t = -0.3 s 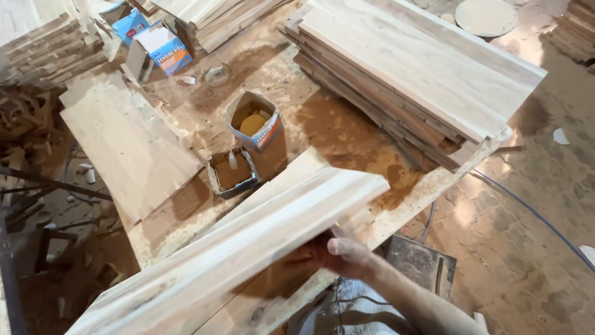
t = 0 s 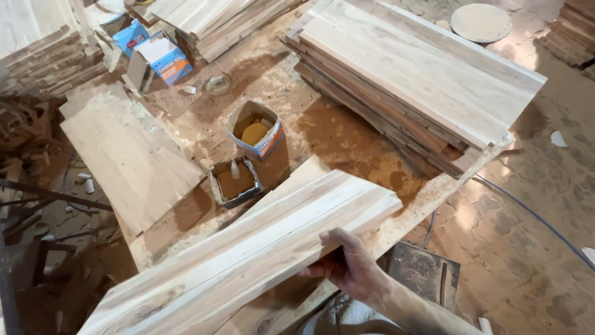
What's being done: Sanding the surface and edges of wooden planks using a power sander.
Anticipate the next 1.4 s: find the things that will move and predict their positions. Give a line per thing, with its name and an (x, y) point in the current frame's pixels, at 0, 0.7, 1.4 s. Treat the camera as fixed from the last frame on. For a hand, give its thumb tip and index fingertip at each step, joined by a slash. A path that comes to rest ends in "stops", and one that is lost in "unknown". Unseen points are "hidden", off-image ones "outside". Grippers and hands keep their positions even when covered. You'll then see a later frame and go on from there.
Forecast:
pale wooden plank: (246, 256) (413, 76) (380, 63)
right hand: (328, 231)/(310, 231) (436, 114)/(423, 103) (367, 168)/(364, 172)

